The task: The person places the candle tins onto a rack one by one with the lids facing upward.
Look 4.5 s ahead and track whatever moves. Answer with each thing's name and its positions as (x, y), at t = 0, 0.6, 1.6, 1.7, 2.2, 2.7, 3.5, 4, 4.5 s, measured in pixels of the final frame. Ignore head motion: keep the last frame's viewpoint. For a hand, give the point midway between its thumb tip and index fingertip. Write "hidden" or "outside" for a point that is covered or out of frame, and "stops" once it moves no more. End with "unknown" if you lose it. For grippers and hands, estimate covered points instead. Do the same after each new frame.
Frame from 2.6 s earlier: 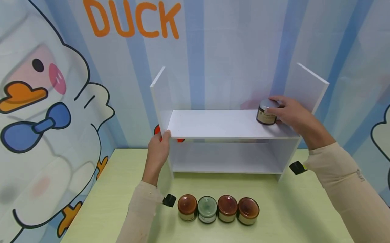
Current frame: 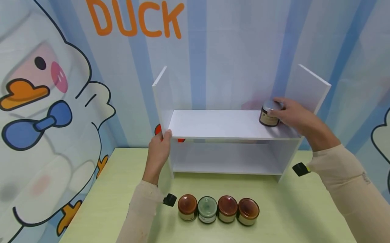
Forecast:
right hand: (264, 106) (267, 105) (272, 119) (271, 121) (269, 136) (263, 149) (255, 168) (251, 179) (246, 186)

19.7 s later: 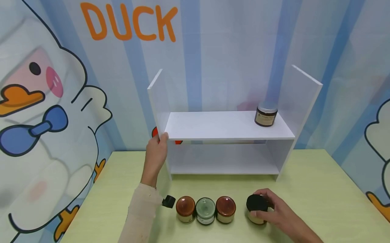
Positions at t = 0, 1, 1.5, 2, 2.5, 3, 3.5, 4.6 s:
amber candle jar with black lid: (257, 209) (256, 201) (255, 198) (254, 195) (254, 193) (253, 190) (251, 187) (251, 175)
right hand: (247, 195) (247, 187) (246, 184) (246, 181) (245, 179) (245, 177) (243, 174) (244, 164)

